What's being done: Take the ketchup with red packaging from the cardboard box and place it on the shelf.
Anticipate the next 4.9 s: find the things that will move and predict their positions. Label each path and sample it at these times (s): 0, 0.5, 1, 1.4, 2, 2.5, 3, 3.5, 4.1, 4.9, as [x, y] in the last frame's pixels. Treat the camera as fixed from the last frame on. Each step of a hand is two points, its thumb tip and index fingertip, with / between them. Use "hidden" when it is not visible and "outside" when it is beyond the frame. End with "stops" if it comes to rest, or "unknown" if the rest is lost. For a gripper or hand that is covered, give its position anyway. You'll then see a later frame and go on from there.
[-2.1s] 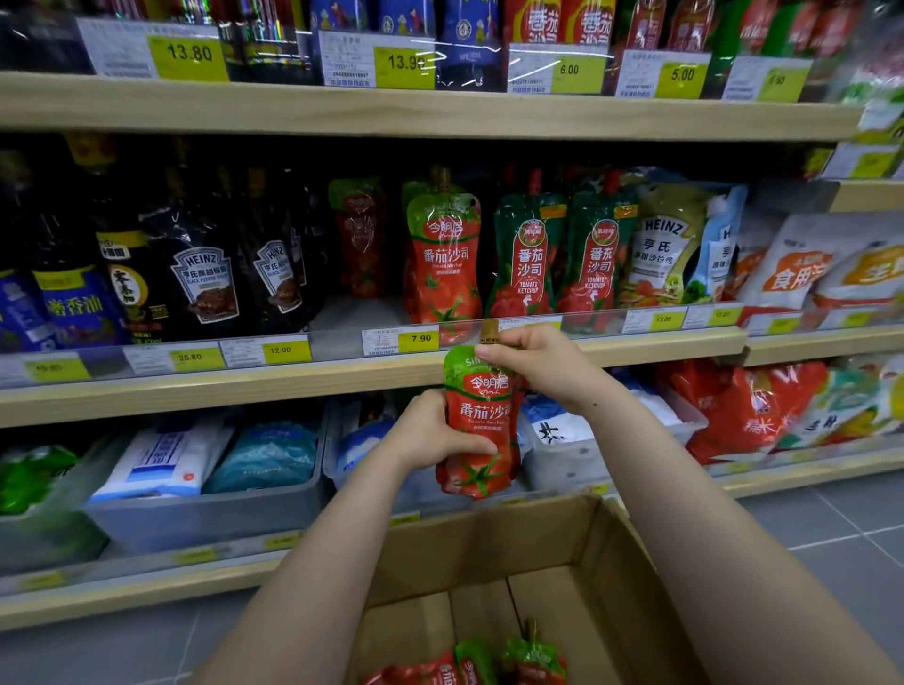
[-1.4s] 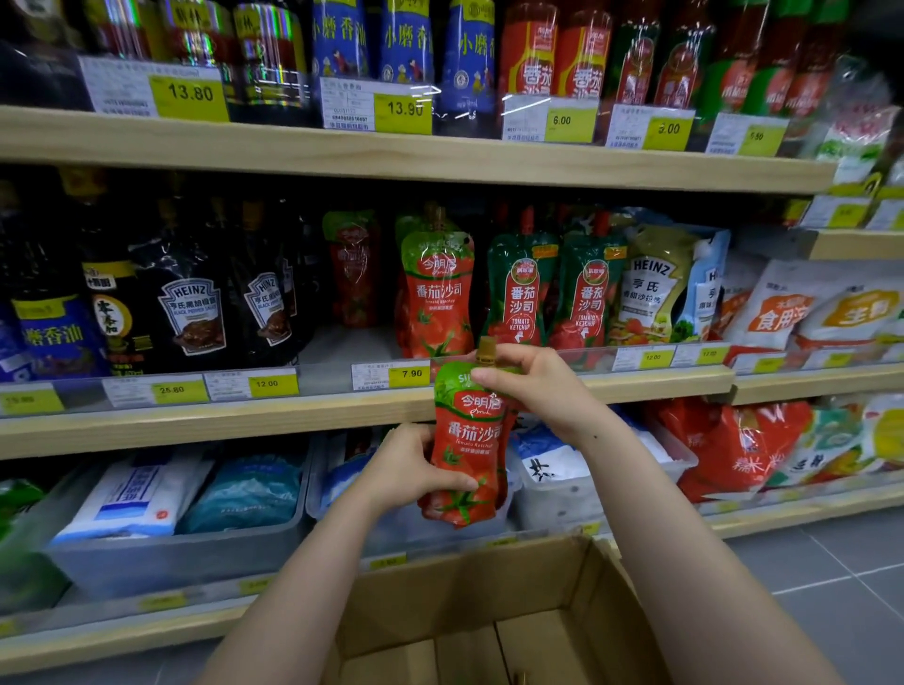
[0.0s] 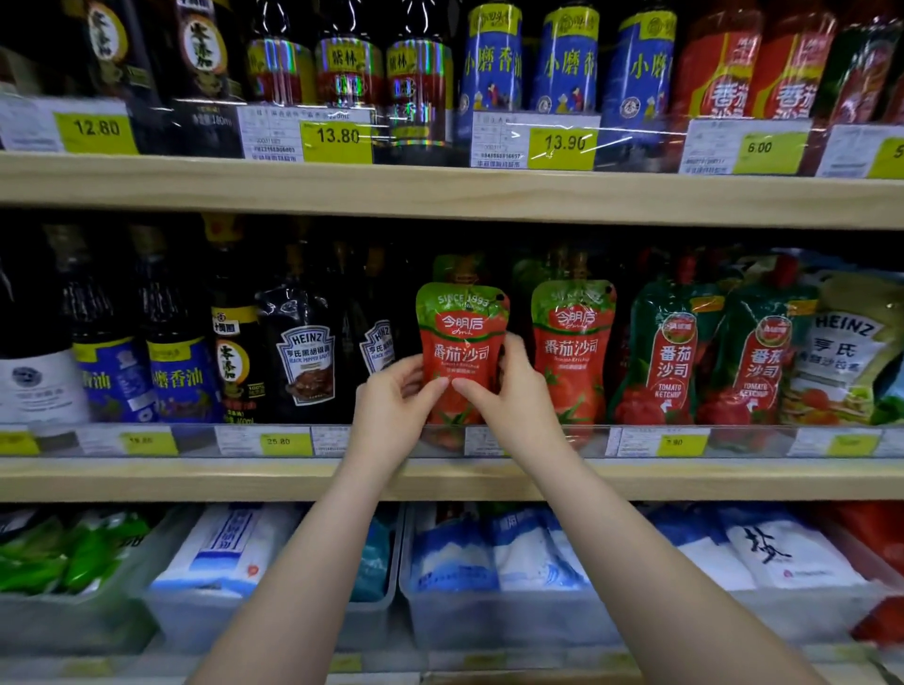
red ketchup pouch with green top: outside outside outside outside outside outside outside outside [658, 620] [649, 614]
left hand: [443, 379]/[433, 348] [433, 401]/[442, 371] [386, 441]/[401, 424] [383, 439]/[400, 421] outside/[542, 674] outside outside outside [613, 667]/[585, 584] [610, 666]/[579, 581]
right hand: [453, 375]/[482, 332] [485, 407]/[471, 392] [468, 410]/[445, 374] [455, 403]/[447, 374] [581, 663]/[553, 609] outside outside [649, 658]/[657, 678] [589, 501]/[601, 515] [622, 486]/[628, 495]

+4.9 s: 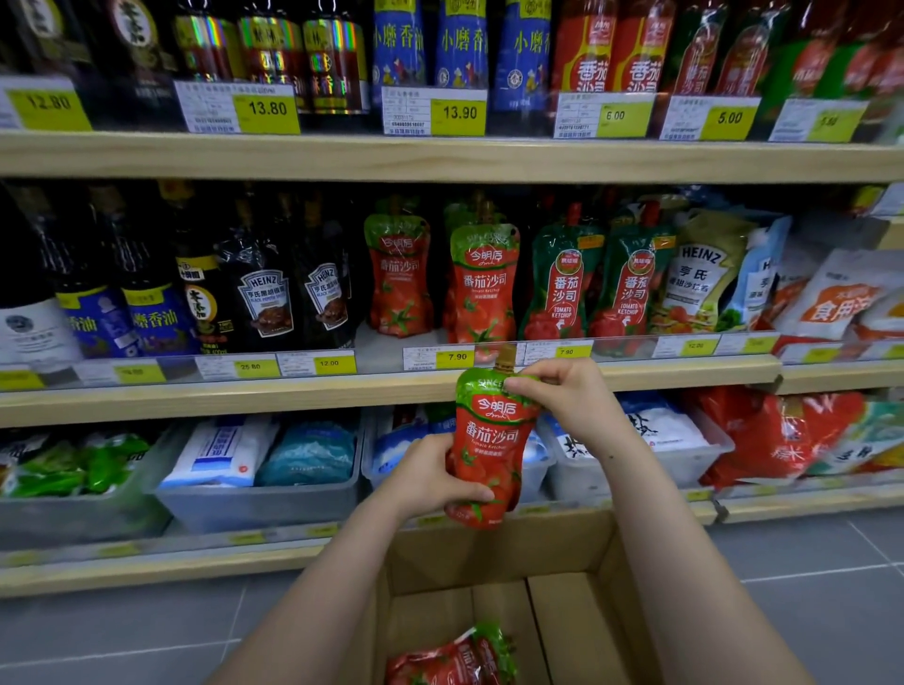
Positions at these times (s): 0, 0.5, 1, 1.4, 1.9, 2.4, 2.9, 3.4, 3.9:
red ketchup pouch with green top: [490, 443] [443, 361] [393, 270] [394, 285] [399, 282] [393, 278] [395, 278] stops
left hand: [497, 495]/[484, 449] [456, 416]/[444, 382] [413, 314]/[402, 284] [414, 330]/[403, 301] [389, 344]/[388, 324] [364, 348]/[370, 326] [335, 368]/[338, 344] [335, 369]/[339, 340] [388, 497]/[393, 459]
right hand: [503, 379]/[505, 385] [454, 370]/[455, 349] [405, 271]/[403, 258] [403, 289]/[409, 282] [425, 336]/[414, 323] [416, 332]/[395, 311] [395, 328]/[379, 311] [396, 329]/[383, 310] [414, 441]/[405, 418]

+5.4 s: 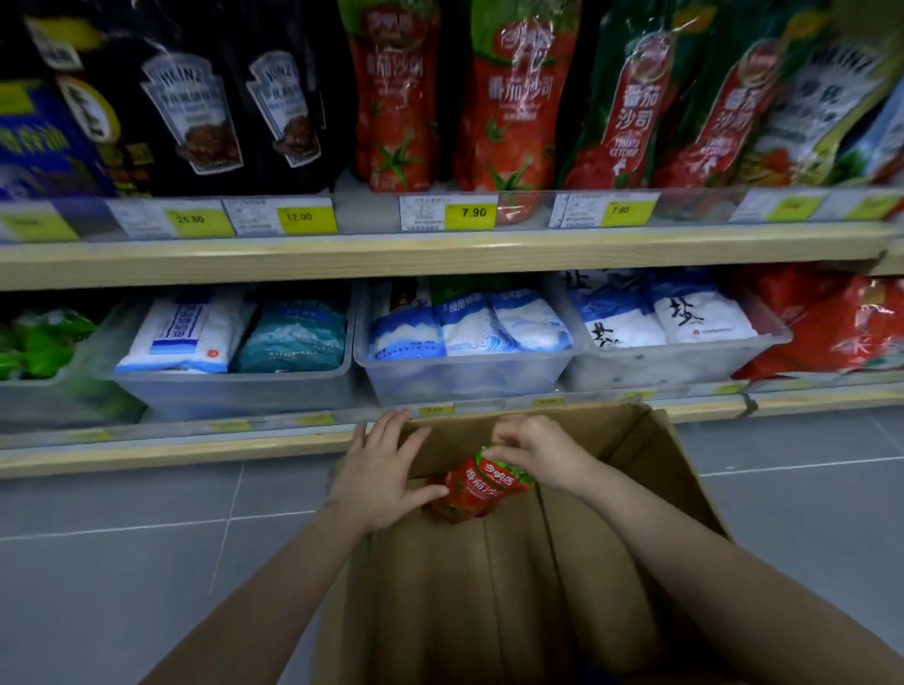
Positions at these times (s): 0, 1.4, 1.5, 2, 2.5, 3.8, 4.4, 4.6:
red ketchup pouch with green top: [480, 484] [517, 318] [520, 314] [499, 274] outside [373, 69] [390, 75] [443, 111]
left hand: [450, 481]/[426, 426] [522, 359]/[515, 328] [525, 356]/[517, 322] [501, 333]/[492, 287] [404, 145]/[391, 74] [397, 171]/[378, 137] [438, 171]/[402, 69] [499, 226]/[408, 94]
right hand: [482, 451]/[502, 458] [551, 232]/[535, 246] [546, 226]/[537, 235] [493, 269]/[497, 236] [406, 63]/[410, 5] [381, 107]/[405, 97] [429, 113]/[430, 89] [475, 130]/[460, 138]

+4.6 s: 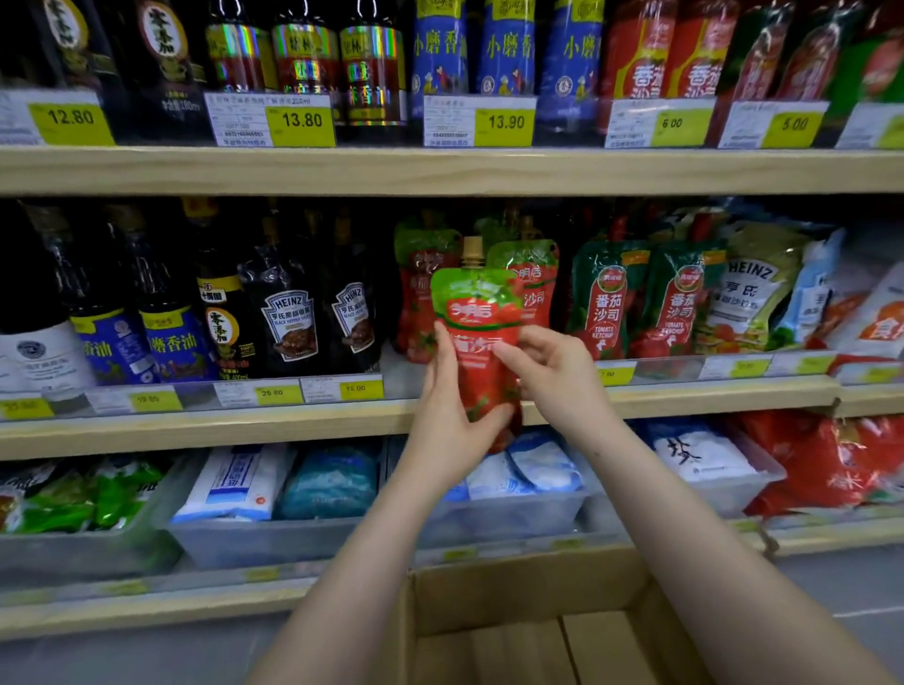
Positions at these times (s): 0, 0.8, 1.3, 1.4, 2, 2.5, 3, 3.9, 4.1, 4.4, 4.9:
red ketchup pouch with green top: [480, 350] [449, 392] [442, 388] [440, 385] [436, 390] [433, 399] [466, 389] [491, 345] [456, 290] [443, 293] [437, 306]
left hand: [516, 404]/[448, 317] [493, 396]/[480, 370] [490, 395]/[473, 367] [498, 402]/[481, 379] [485, 415]/[469, 389] [478, 433]/[466, 398] [504, 427]/[479, 375] [470, 375]/[458, 301] [419, 345]/[420, 256] [415, 346]/[416, 264] [423, 360]/[410, 284]
right hand: [496, 341]/[485, 345] [505, 432]/[510, 465] [504, 425]/[521, 452] [513, 415]/[531, 438] [505, 426]/[511, 446] [497, 442]/[502, 464] [519, 430]/[518, 441] [506, 391]/[493, 354] [479, 330]/[461, 297] [465, 320]/[447, 303] [464, 325]/[457, 318]

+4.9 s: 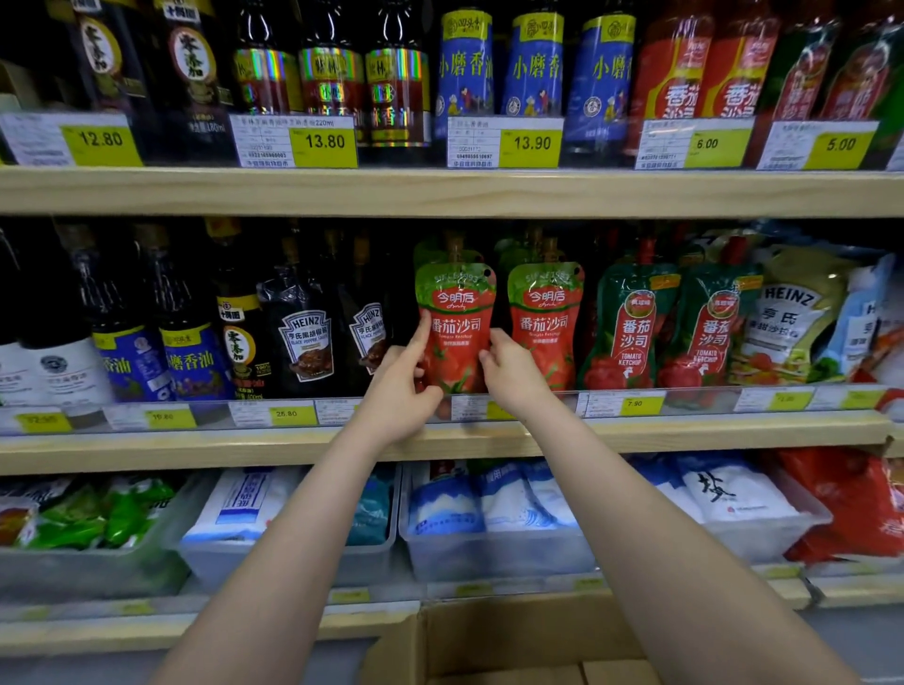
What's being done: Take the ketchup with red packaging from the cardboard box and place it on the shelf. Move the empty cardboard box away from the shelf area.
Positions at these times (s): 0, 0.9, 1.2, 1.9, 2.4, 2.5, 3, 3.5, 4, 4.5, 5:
open brown cardboard box: [537, 648] [537, 648] [537, 648] [537, 648] outside outside hidden hidden hidden hidden hidden
left hand: [439, 383]/[427, 304] [557, 587]/[547, 530] [570, 634]/[559, 573] outside outside outside unknown
right hand: [482, 347]/[475, 340] [681, 624]/[675, 575] outside/[753, 628] outside outside outside unknown

